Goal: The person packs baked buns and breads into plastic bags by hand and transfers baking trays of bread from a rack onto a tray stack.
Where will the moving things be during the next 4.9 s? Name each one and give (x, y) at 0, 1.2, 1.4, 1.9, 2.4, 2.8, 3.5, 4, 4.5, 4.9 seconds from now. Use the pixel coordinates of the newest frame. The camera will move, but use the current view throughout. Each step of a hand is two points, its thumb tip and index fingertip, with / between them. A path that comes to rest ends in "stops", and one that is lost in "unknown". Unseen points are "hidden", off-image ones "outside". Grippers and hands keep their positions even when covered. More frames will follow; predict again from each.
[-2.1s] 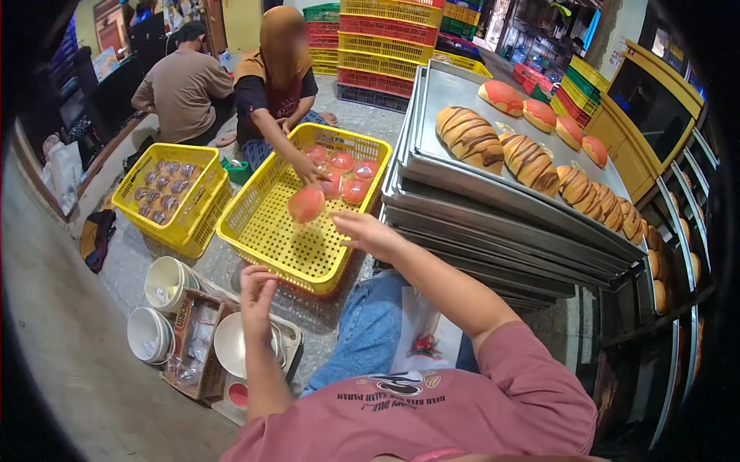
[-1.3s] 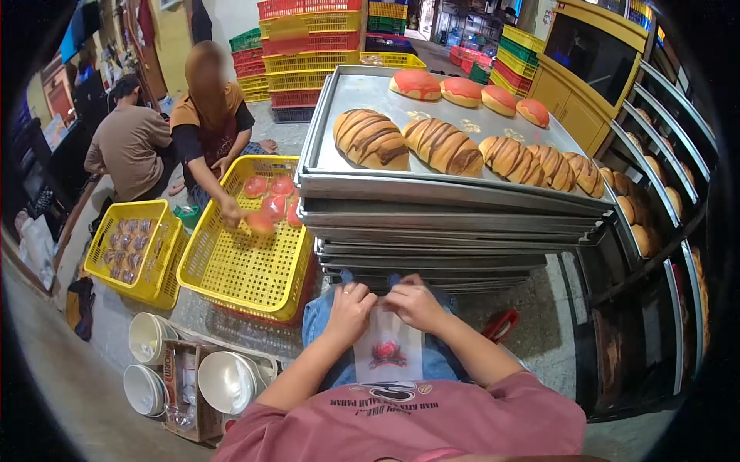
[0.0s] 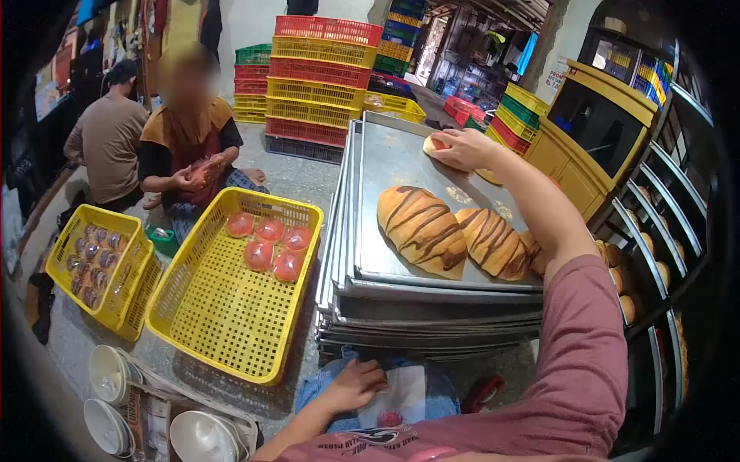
pink-topped round bun: (439, 146) (413, 164) (403, 158) (457, 205) (359, 344) (374, 373) (365, 428) (322, 449) (232, 306) (246, 286)
clear plastic bag with red logo: (393, 402) (394, 407) (393, 409) (390, 416) (388, 418) (381, 423) (365, 434) (323, 447) (238, 306) (246, 288)
left hand: (383, 388)/(381, 384) (386, 394)/(382, 389) (386, 397)/(382, 393) (384, 408)/(380, 402) (355, 427)/(354, 423) (358, 430)/(356, 426) outside/(378, 457) outside (209, 409)/(208, 402) (378, 400)/(371, 387)
right hand: (448, 162)/(435, 156) (417, 139)/(421, 149) (410, 139)/(412, 138) (546, 260)/(493, 200) (390, 391)/(382, 334) (400, 417)/(381, 373) outside/(369, 448) outside (259, 321)/(255, 318) (387, 394)/(383, 377)

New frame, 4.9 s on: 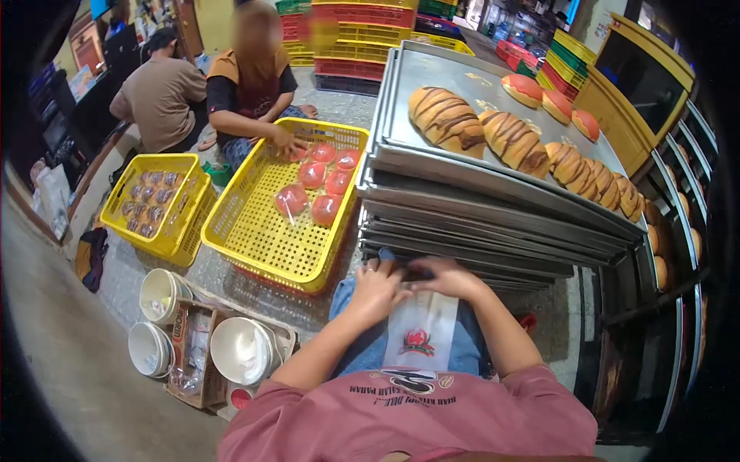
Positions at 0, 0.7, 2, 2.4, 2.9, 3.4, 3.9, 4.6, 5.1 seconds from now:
pink-topped round bun: (523, 90) (523, 90) (497, 65) (539, 69) (408, 240) (412, 287) (392, 347) (301, 251) (267, 203)
clear plastic bag with red logo: (420, 330) (433, 327) (427, 301) (423, 315) (415, 327) (383, 334) (392, 347) (305, 248) (267, 206)
left hand: (405, 289)/(400, 274) (434, 292)/(425, 300) (418, 277)/(415, 275) (414, 284)/(413, 280) (393, 300)/(391, 298) (397, 302)/(395, 299) (414, 338)/(413, 330) (196, 270)/(195, 266) (406, 294)/(403, 282)
right hand: (414, 284)/(413, 269) (451, 301)/(453, 296) (493, 52)/(512, 51) (583, 66)/(554, 55) (441, 244)/(435, 203) (420, 291)/(403, 262) (414, 336)/(405, 323) (313, 201)/(302, 217) (415, 292)/(413, 275)

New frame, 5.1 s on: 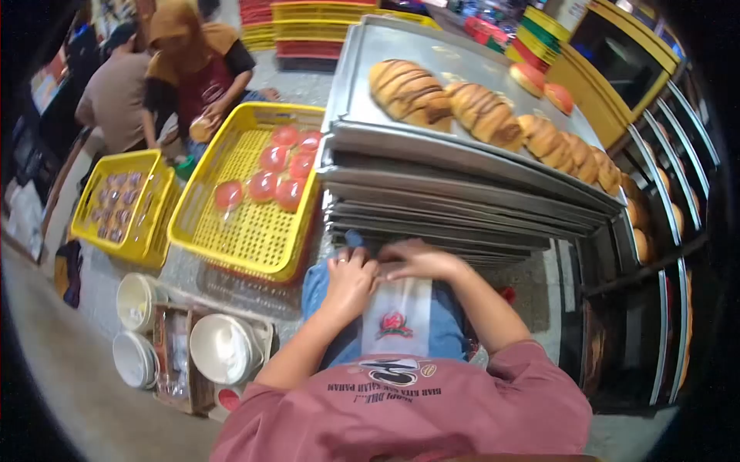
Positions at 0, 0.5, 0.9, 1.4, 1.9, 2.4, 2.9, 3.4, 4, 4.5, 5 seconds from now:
pink-topped round bun: (527, 79) (527, 79) (527, 79) (528, 78) (529, 74) (511, 94) (500, 84) (432, 145) (354, 235) (372, 264) (375, 290)
clear plastic bag with red logo: (395, 315) (410, 313) (414, 297) (398, 292) (402, 280) (398, 291) (395, 295) (395, 308) (359, 307) (354, 317) (373, 303)
left hand: (377, 279)/(373, 266) (395, 269)/(398, 267) (402, 273)/(393, 275) (381, 259)/(382, 256) (392, 248)/(393, 244) (392, 259)/(390, 254) (390, 269)/(385, 267) (382, 271)/(378, 266) (335, 282)/(332, 281) (355, 283)/(352, 282) (355, 313)/(353, 307)
right hand: (387, 276)/(383, 257) (414, 274)/(414, 268) (448, 289)/(440, 285) (531, 76)/(523, 58) (523, 79)/(520, 68) (533, 63)/(528, 62) (505, 62)/(503, 70) (494, 141)/(456, 103) (379, 263)/(358, 206) (376, 274)/(352, 245) (383, 292)/(364, 271)

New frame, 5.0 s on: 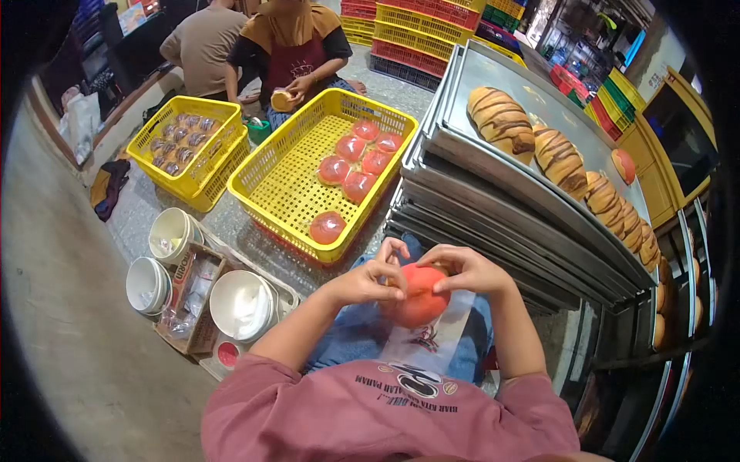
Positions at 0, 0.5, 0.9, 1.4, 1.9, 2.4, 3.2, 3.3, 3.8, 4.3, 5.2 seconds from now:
pink-topped round bun: (415, 295) (357, 330) (326, 194) (318, 199) stops
pink-topped round bun: (623, 165) (623, 165) (623, 165) (623, 165) (623, 165) (623, 165) (628, 158) (633, 167) (594, 160) (591, 144) (414, 254)
clear plastic bag with red logo: (407, 307) (359, 328) (331, 195) (315, 201) stops
clear plastic bag with red logo: hidden hidden (427, 320) (447, 330) (481, 361) (504, 323) (495, 275) (495, 275) (491, 281) (475, 304) (399, 328)
left hand: (403, 303)/(401, 297) (385, 300)/(383, 288) (284, 233)/(288, 236) (431, 279)/(430, 275) (450, 302)/(454, 302) (461, 286)/(452, 284) (461, 273)/(462, 268) (461, 273)/(462, 267) (456, 276)/(454, 270) (435, 290)/(427, 286) (387, 293)/(383, 288)
right hand: (434, 291)/(421, 268) (389, 335)/(378, 317) (366, 179)/(364, 183) (449, 291)/(453, 289) (474, 314)/(479, 311) (609, 329)/(608, 309) (625, 170)/(625, 154) (630, 170)/(634, 155) (628, 154)/(627, 147) (595, 124)/(586, 122) (429, 260)/(428, 213)

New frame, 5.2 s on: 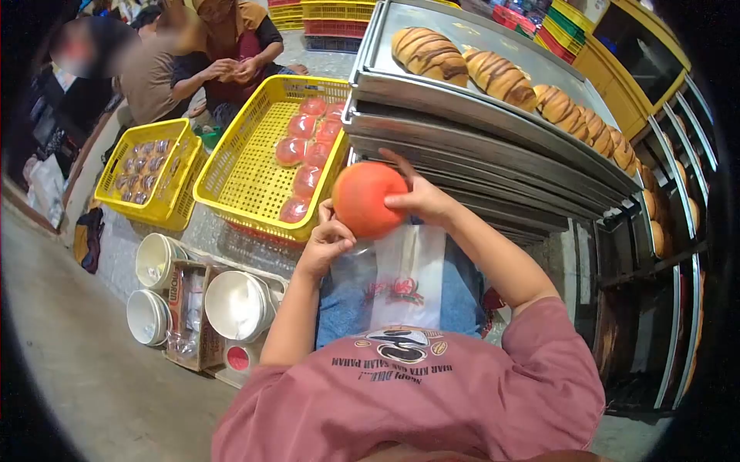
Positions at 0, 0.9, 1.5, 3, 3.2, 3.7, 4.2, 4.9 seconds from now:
pink-topped round bun: (369, 200) (344, 286) (275, 192) (225, 100) stops
chocolate-striped oval bread: (429, 55) (429, 55) (429, 55) (429, 55) (429, 55) (429, 57) (431, 21) (332, 190)
clear plastic bag with red logo: (370, 275) (349, 291) (280, 195) (225, 100) stops
clear plastic bag with red logo: hidden hidden (389, 269) (396, 273) (383, 254) (388, 265) (370, 266) (355, 269)
left hand: (357, 247)/(352, 243) (351, 269)/(348, 260) (192, 234)/(196, 230) (383, 252)/(365, 253) (338, 231)/(330, 233) (380, 248)/(369, 247) (352, 235)/(343, 236) (320, 237)/(318, 237)
right hand: (386, 202)/(377, 159) (363, 275)/(352, 257) (290, 138)/(281, 150) (411, 251)/(413, 246) (446, 240)/(452, 232) (422, 24)/(430, 33) (426, 3)/outside (336, 190)/(330, 149)

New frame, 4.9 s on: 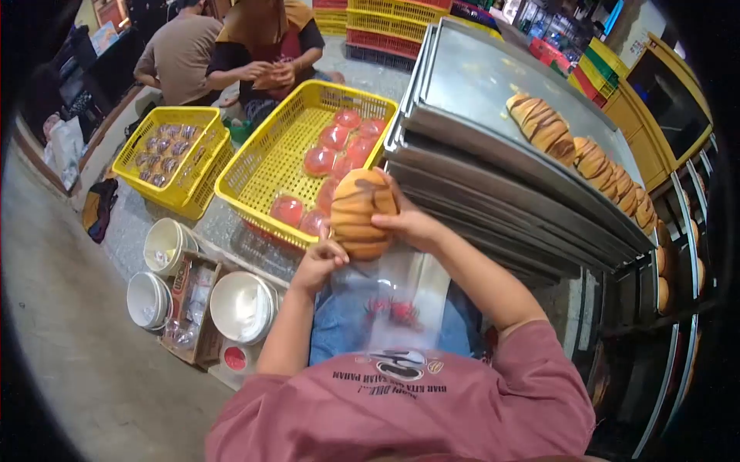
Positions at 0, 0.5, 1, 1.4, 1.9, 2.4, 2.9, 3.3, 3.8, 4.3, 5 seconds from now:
chocolate-striped oval bread: (363, 214) (375, 269) (338, 336) (304, 218) (272, 178) stops
chocolate-striped oval bread: (540, 127) (540, 127) (540, 127) (540, 127) (540, 127) (540, 127) (540, 127) (540, 127) (547, 127) (510, 102) (471, 92)
clear plastic bag with red logo: (372, 295) (359, 304) (338, 332) (300, 226) (274, 178) stops
clear plastic bag with red logo: hidden hidden hidden (403, 301) (403, 301) (411, 302) (416, 308) (395, 298) stops
left hand: (346, 261)/(344, 261) (350, 261)/(349, 265) (364, 310)/(364, 296) (180, 254)/(184, 251) (370, 259)/(359, 235) (394, 258)/(406, 251) (409, 275)/(405, 275) (380, 262)/(374, 260) (381, 259)/(378, 256) stops
right hand: (372, 220)/(370, 174) (375, 254)/(358, 225) (378, 344)/(348, 313) (315, 170)/(302, 180) (377, 236)/(368, 220) (418, 265)/(422, 258) (428, 279)/(430, 276) (604, 125)/(576, 119) (546, 106)/(547, 94) (517, 77)/(513, 49) (496, 71)/(500, 80)

